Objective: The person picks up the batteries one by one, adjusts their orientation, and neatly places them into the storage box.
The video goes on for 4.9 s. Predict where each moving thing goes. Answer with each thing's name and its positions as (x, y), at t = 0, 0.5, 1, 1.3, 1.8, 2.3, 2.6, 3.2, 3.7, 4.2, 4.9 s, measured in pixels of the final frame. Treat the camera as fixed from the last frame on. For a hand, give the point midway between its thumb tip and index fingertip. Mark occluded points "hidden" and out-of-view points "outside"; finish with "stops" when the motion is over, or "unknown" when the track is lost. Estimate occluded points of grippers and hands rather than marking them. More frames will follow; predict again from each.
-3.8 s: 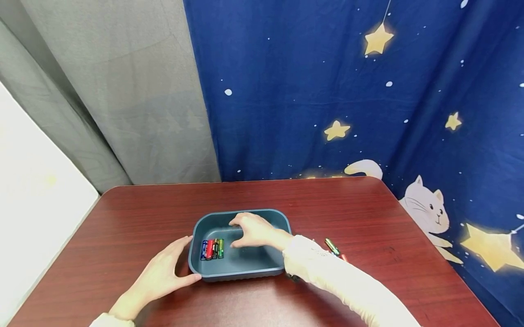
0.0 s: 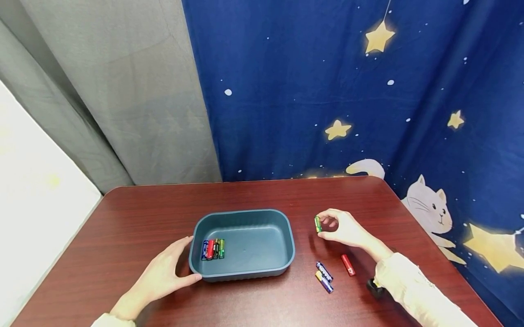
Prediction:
green battery: (318, 224) (301, 220) (266, 225) (246, 233) (231, 243) (227, 248) stops
blue and white battery: (324, 271) (324, 271) (324, 271) (324, 271) (324, 271) (324, 271) (324, 271) (324, 271) (271, 316) (269, 319) (270, 313)
right hand: (313, 228) (296, 222) (261, 228) (241, 235) (226, 246) (222, 254) (221, 251) (236, 276) (262, 322) (260, 324) (263, 316)

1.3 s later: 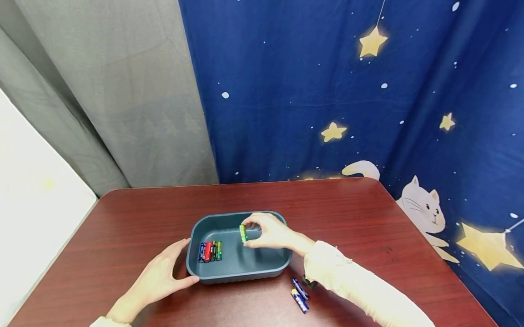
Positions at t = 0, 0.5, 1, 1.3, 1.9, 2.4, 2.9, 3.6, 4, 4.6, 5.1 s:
green battery: (243, 234) (228, 245) (224, 250) stops
blue and white battery: (300, 289) (300, 289) (300, 289) (300, 289) (300, 289) (269, 314) (267, 318) (268, 311) (266, 284) (256, 251) (240, 241)
right hand: (238, 236) (223, 247) (219, 255) (219, 252) (234, 277) (260, 323) (258, 325) (261, 317) (258, 288) (248, 253) (233, 243)

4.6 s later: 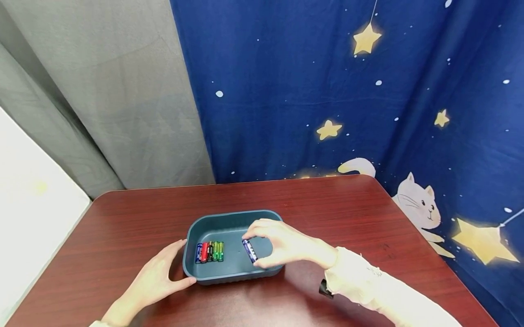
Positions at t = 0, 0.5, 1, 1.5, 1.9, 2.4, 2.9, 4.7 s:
blue and white battery: (251, 252) (235, 241) (228, 240) (227, 247) (226, 249) stops
right hand: (244, 253) (229, 243) (221, 242) (221, 250) (221, 251) (221, 253) (220, 254) outside

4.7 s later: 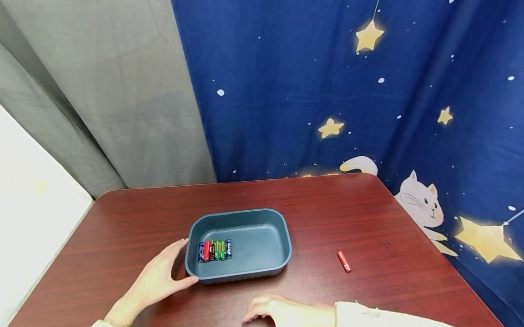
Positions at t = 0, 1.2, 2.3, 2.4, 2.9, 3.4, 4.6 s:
blue battery with yellow tip: hidden hidden (242, 240) (240, 238) (237, 245) (236, 248) (235, 248)
right hand: outside outside (237, 242) (236, 240) (232, 247) (232, 249) (229, 250)

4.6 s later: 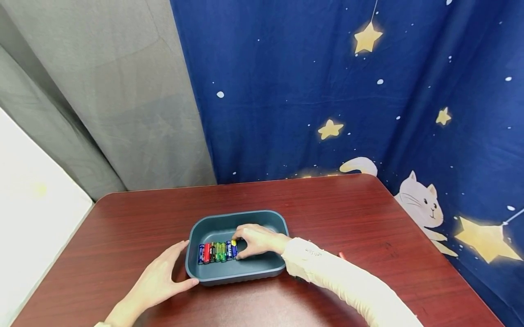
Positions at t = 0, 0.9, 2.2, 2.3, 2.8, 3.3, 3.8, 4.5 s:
red battery: (345, 262) (345, 262) (345, 262) (346, 262) (342, 261) (324, 234) (295, 225) (261, 225)
right hand: (229, 251) (247, 238) (341, 265) (341, 264) (336, 262) (318, 236) (289, 227) (256, 228)

